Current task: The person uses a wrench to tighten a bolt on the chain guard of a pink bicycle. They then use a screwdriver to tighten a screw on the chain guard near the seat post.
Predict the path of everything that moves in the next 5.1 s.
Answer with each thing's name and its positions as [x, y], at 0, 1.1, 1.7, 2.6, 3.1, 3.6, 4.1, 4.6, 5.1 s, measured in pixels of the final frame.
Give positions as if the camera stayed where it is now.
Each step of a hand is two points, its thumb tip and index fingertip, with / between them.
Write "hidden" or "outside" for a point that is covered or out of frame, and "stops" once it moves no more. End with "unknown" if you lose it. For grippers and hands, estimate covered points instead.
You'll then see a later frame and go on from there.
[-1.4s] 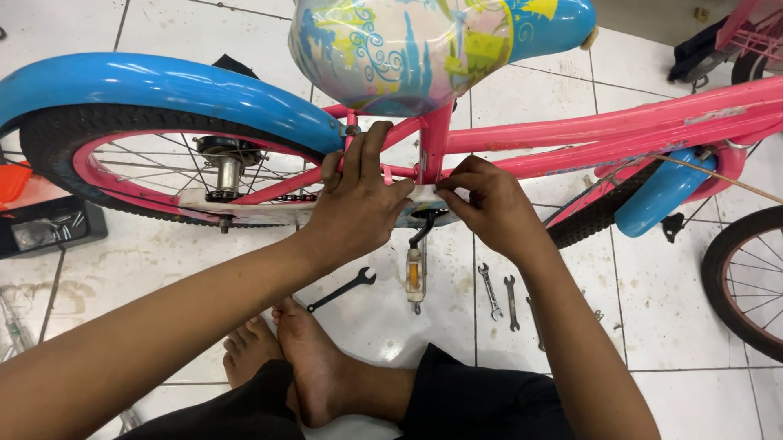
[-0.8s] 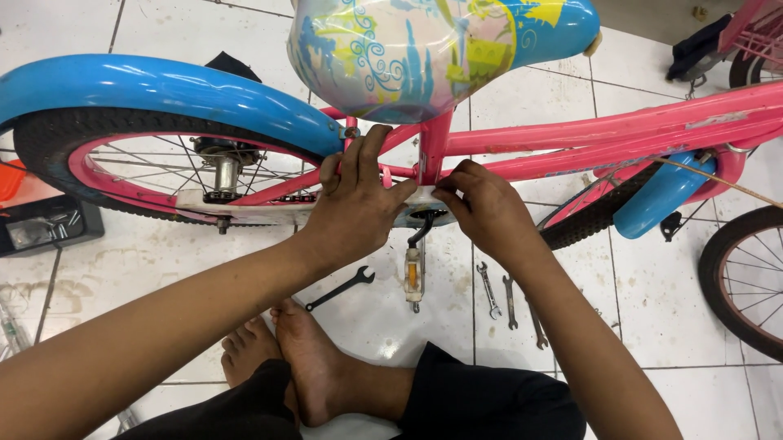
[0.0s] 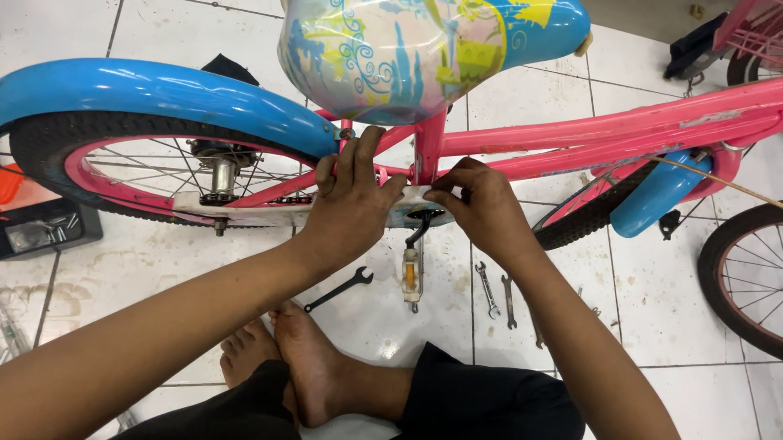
small red-handled screwdriver: hidden [478, 199] [466, 172] [458, 175] [447, 180] [441, 182] [443, 178] hidden hidden
left hand: [397, 192]/[390, 187] [397, 193]/[397, 175] stops
right hand: [430, 197]/[434, 189] [470, 177]/[479, 174] [463, 178]/[461, 159] [455, 181]/[454, 163] [451, 184]/[444, 180] [455, 180]/[439, 168] [444, 182]/[435, 164] [436, 188]/[435, 171] [440, 190]/[435, 168]

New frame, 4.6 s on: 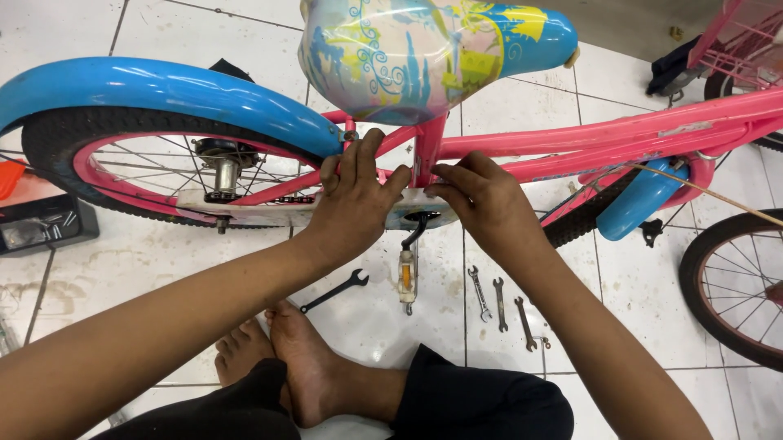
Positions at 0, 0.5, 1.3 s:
right hand: [435, 189]/[434, 173] [439, 191]/[434, 170] [448, 180]/[440, 160]

